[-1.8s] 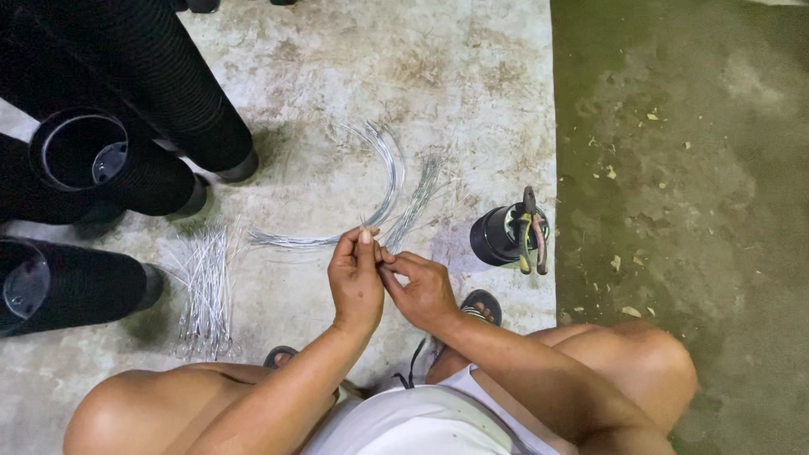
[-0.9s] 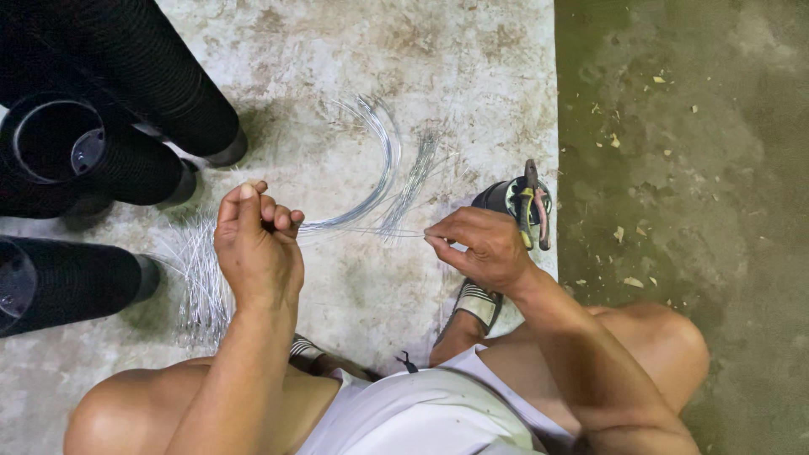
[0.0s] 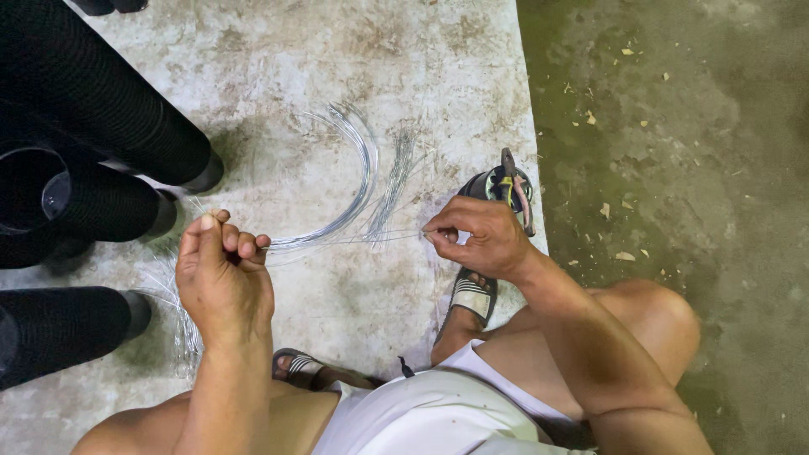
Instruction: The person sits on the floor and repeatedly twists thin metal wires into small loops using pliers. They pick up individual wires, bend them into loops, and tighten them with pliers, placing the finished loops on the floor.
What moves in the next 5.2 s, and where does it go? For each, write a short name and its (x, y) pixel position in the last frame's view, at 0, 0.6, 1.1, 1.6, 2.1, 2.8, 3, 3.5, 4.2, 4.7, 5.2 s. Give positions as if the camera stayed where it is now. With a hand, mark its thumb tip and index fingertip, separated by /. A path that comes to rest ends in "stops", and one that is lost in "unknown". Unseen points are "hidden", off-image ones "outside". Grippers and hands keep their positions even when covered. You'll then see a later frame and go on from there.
thin silver wire with hooked end: (335, 241) (314, 237) (386, 244) (386, 255) (385, 253) (374, 251) (377, 251) (368, 247) (378, 254) (372, 244) (363, 239)
left hand: (205, 218)/(219, 217) (210, 215)/(221, 207) (383, 256)/(376, 239) (385, 253)/(387, 252) (380, 249)/(382, 249) (380, 260)/(376, 265) (381, 261)/(376, 267) (382, 258)/(380, 277) (388, 272)/(380, 282) (389, 269)/(390, 284) (392, 273)/(385, 276)
right hand: (433, 238)/(430, 229) (418, 233)/(421, 236) (404, 242)/(406, 245) (397, 258)/(391, 260) (398, 249)/(397, 256) (395, 263)/(391, 264) (395, 265)/(391, 265) (395, 267)/(393, 262) (402, 269)/(399, 272) (409, 280)/(398, 263) (410, 267)/(408, 272)

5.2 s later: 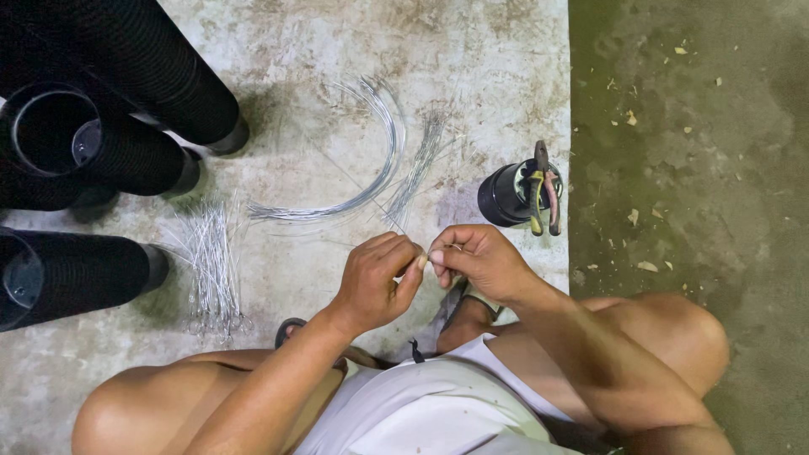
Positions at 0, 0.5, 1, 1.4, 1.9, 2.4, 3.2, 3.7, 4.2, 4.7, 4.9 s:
thin silver wire with hooked end: (394, 222) (414, 242) (416, 231) (431, 234) (496, 218) (433, 216) (362, 201) (369, 205) (338, 196) (379, 210) (400, 226)
left hand: (422, 260)/(415, 263) (421, 260)/(415, 276) (409, 244)/(417, 221) (419, 249)/(420, 248) (414, 263)/(420, 257) (396, 244)/(380, 193) (354, 200)/(372, 198) (365, 204)/(380, 204) (345, 197)/(357, 184) (359, 224)/(364, 201) (375, 246)/(382, 224)
right hand: (437, 255)/(435, 261) (429, 267)/(433, 260) (437, 238)/(436, 242) (443, 228)/(456, 245) (624, 139)/(624, 155) (498, 179)/(504, 202) (425, 260)/(411, 246) (414, 259)/(399, 238) (369, 299)/(363, 298) (424, 183)/(440, 143) (433, 197)/(454, 139)

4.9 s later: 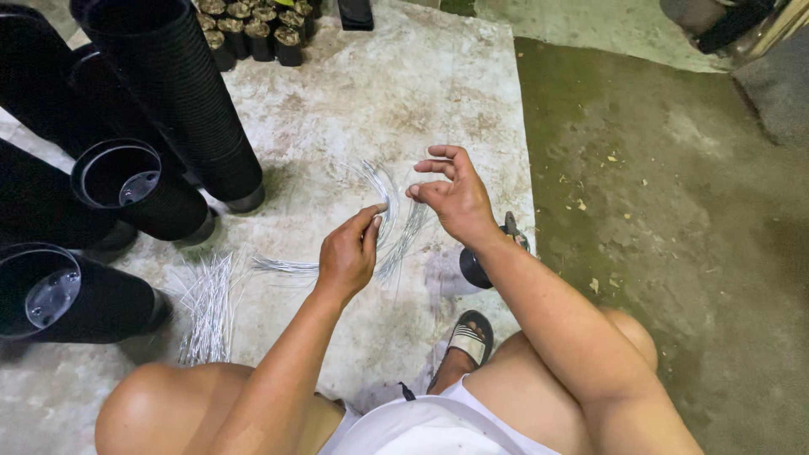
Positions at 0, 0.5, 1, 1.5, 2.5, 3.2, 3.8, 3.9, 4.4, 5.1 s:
thin silver wire with hooked end: (394, 209) (401, 231) (410, 209) (408, 218) (407, 223) (411, 223) (404, 232) (407, 234) (398, 239) (405, 235)
left hand: (375, 220)/(382, 205) (396, 242)/(411, 244) (387, 253)/(404, 249) (389, 248)/(407, 247) (390, 250)/(405, 252) (385, 253)/(395, 257) (409, 235)/(407, 243) (413, 235)/(413, 246) (401, 241)/(405, 233) (404, 238)/(403, 231)
right hand: (419, 188)/(434, 151) (431, 173)/(438, 144) (450, 154)/(454, 134) (447, 160)/(449, 152) (447, 169)/(447, 162) (452, 184)/(447, 191) (423, 219)/(417, 224) (423, 224)/(417, 229) (420, 231)/(418, 236) (439, 229)/(429, 224)

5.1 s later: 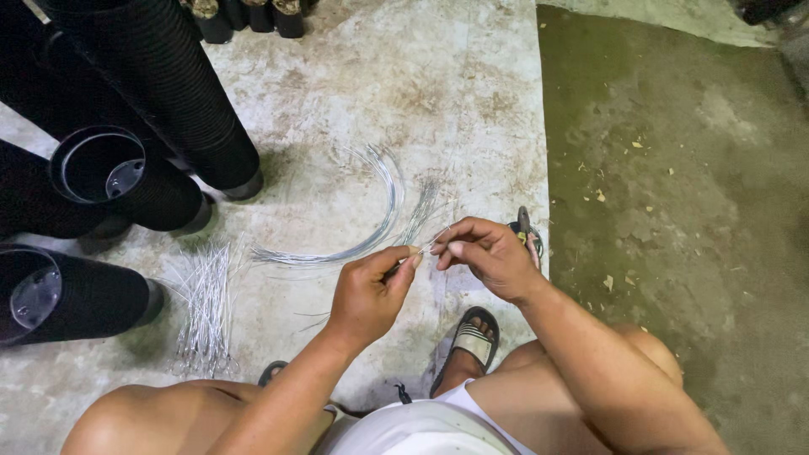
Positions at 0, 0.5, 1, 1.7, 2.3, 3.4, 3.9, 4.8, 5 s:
thin silver wire with hooked end: (417, 255) (423, 266) (415, 261) (424, 291) (407, 271) (414, 295) (406, 271) (421, 307) (421, 309)
left hand: (415, 262)/(414, 253) (419, 273)/(423, 272) (410, 262)/(414, 265) (421, 301)/(423, 296) (404, 271)/(404, 262) (415, 299)/(417, 296) (402, 274)/(405, 268) (419, 312)/(418, 309) (417, 313)/(417, 314)
right hand: (456, 248)/(444, 241) (449, 254)/(444, 251) (437, 266)/(439, 259) (442, 283)/(436, 279) (423, 281)/(417, 281) (430, 290)/(427, 296) (424, 280)/(421, 283) (430, 301)/(432, 301) (429, 302)/(429, 308)

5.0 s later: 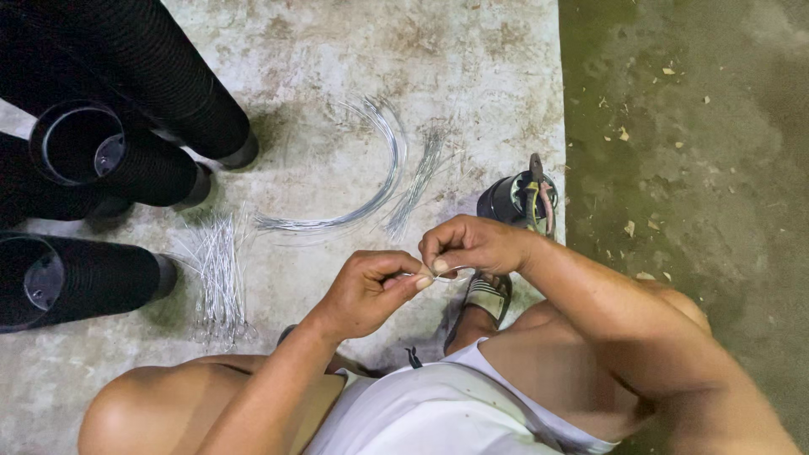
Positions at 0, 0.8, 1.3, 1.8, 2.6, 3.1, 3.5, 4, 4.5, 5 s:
thin silver wire with hooked end: (427, 276) (408, 234) (401, 238) (411, 247) (417, 261) (415, 260) (419, 262) (407, 225) (355, 194) (331, 165)
left hand: (423, 280)/(423, 280) (402, 239)/(400, 234) (399, 244)/(398, 242) (405, 252)/(406, 248) (416, 268)/(404, 268) (412, 266)/(397, 269) (418, 272)/(417, 267) (403, 246)/(397, 234) (400, 242)/(408, 235) (381, 228)/(381, 211)
right hand: (435, 268)/(436, 273) (423, 235)/(419, 242) (424, 238)/(420, 248) (421, 257)/(423, 239) (428, 257)/(429, 266) (436, 254)/(430, 262) (438, 265)/(438, 261) (438, 240)/(440, 237) (417, 256)/(410, 245) (515, 218)/(553, 181)

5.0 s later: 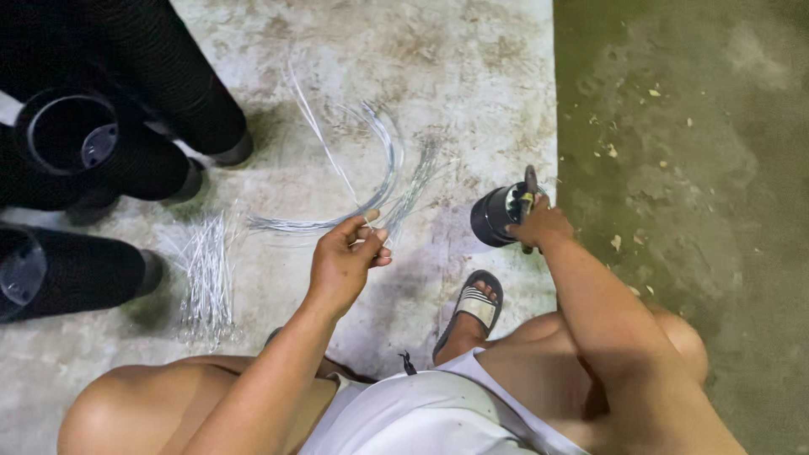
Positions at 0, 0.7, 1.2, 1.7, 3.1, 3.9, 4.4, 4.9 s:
thin silver wire with hooked end: (335, 164) (375, 110) (402, 165) (418, 165) (415, 161) (417, 156) (417, 144) (418, 154)
pliers with yellow and pink handles: (531, 202) (453, 195) (411, 256) (408, 256) (410, 258) (403, 262) (408, 262) (405, 254)
left hand: (380, 230)/(381, 214) (349, 226)/(347, 208) (360, 238)/(349, 223) (363, 237)/(349, 223) (353, 231)/(358, 234) (354, 232)/(360, 244) (352, 232)/(364, 241) (352, 243)/(341, 223)
right hand: (510, 228)/(549, 194) (467, 226)/(478, 225) (426, 284)/(413, 271) (427, 283)/(427, 271) (426, 280)/(425, 262) (419, 289)/(395, 264) (421, 285)/(410, 269) (419, 280)/(419, 273)

